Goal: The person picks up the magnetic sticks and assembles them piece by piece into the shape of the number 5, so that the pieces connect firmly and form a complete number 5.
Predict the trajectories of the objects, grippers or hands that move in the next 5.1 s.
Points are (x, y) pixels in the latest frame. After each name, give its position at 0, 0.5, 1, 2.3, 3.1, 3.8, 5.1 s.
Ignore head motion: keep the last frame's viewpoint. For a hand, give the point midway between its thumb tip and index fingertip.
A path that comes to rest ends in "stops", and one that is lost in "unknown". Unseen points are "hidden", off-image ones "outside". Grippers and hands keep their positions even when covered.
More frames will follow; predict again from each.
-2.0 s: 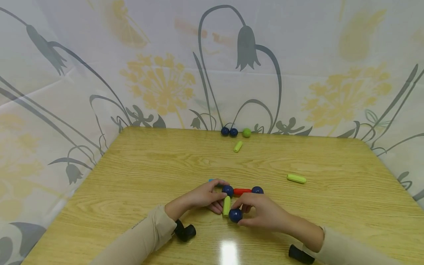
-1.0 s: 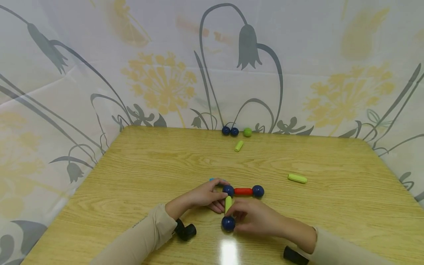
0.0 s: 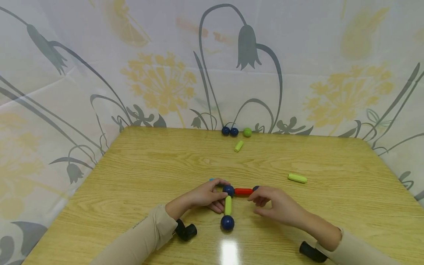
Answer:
dark blue magnetic ball: (227, 223) (229, 216) (230, 213) stops
dark blue magnetic ball: (229, 191) (230, 185) stops
lime green magnetic stick: (228, 205) (230, 200) stops
lime green magnetic stick: (297, 177) (297, 177) (297, 177) (297, 182) (273, 200) (254, 208) (247, 213)
light blue magnetic stick: (212, 180) (222, 182) stops
right hand: (252, 205) (271, 193) (290, 185) (296, 184) (274, 200) (255, 208) (257, 199)

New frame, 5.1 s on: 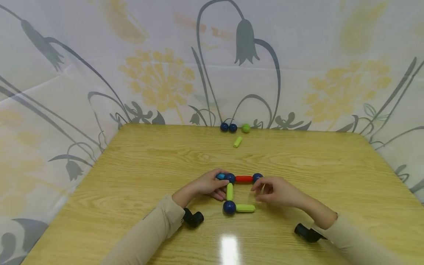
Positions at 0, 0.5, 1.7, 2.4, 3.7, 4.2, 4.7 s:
lime green magnetic stick: (237, 141) (237, 141) (237, 141) (237, 141) (243, 148) stops
green magnetic ball: (246, 128) (246, 128) (246, 128) (242, 132) (253, 145) (254, 147) (259, 151)
right hand: (256, 194) (259, 165) (252, 136) (249, 135) (250, 149) (251, 150) (253, 154)

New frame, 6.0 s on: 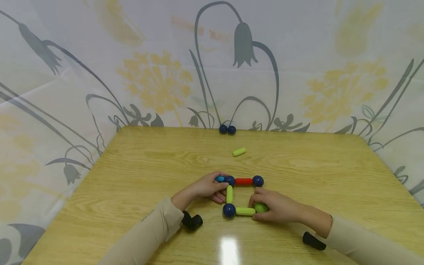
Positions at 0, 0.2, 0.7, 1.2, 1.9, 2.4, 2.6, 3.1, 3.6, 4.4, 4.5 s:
dark blue magnetic ball: (229, 211) (229, 211) (229, 211) (229, 211) (228, 206) (229, 199) (227, 196) stops
dark blue magnetic ball: (230, 181) (230, 180) (231, 181) (231, 181) (231, 178) (231, 173) stops
red magnetic stick: (244, 182) (244, 182) (244, 182) (244, 182) (246, 180) (245, 174) stops
lime green magnetic stick: (229, 194) (229, 194) (229, 194) (229, 194) (230, 191) (230, 185) stops
lime green magnetic stick: (246, 211) (246, 211) (246, 211) (246, 211) (245, 207) (245, 200) stops
green magnetic ball: (261, 208) (261, 206) (261, 209) (262, 209) (261, 207) (260, 201) stops
light blue magnetic stick: (220, 179) (220, 178) (220, 177) (220, 177) (218, 175) (213, 183) (215, 186) (230, 199) (249, 217) (262, 218) (261, 216)
left hand: (230, 179) (231, 180) (228, 177) (228, 178) (226, 176) (221, 173) (222, 176) (234, 191) (251, 201) (260, 200) (260, 200)
right hand: (252, 213) (252, 211) (253, 212) (256, 212) (258, 209) (258, 201) (260, 200) (260, 199) stops

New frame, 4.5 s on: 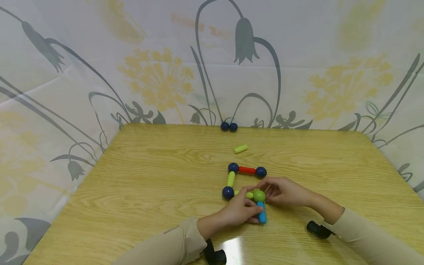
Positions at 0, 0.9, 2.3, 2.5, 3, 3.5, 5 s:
dark blue magnetic ball: (225, 126) (225, 126) (225, 126) (225, 126) (224, 128) (217, 137) (250, 209)
left hand: (261, 197) (251, 195) (223, 134) (224, 131) (227, 128) (223, 137) (252, 210)

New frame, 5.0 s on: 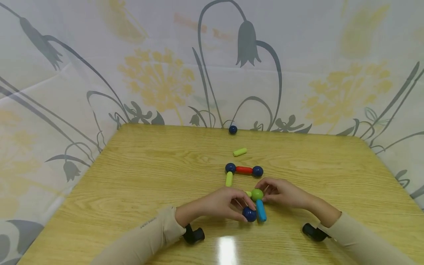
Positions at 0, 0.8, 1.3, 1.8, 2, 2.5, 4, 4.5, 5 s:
lime green magnetic stick: (240, 152) (240, 152) (240, 152) (240, 152) (240, 152) (240, 152) (219, 157) (231, 186) (241, 209)
dark blue magnetic ball: (250, 213) (262, 228) stops
left hand: (252, 214) (264, 229) (261, 215) (240, 175) (235, 164) (239, 153) (219, 158) (229, 186) (238, 209)

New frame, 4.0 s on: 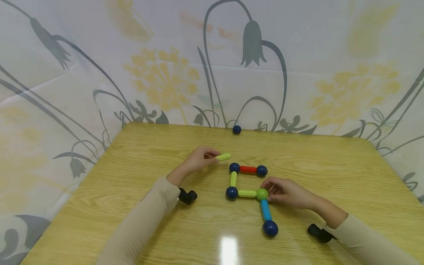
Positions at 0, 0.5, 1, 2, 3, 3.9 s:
lime green magnetic stick: (223, 157) (234, 185) (244, 209) (249, 222) stops
left hand: (222, 157) (232, 185) (241, 209) (246, 222) (240, 197) (230, 150)
right hand: (265, 193) (265, 192) (265, 196) (264, 204) stops

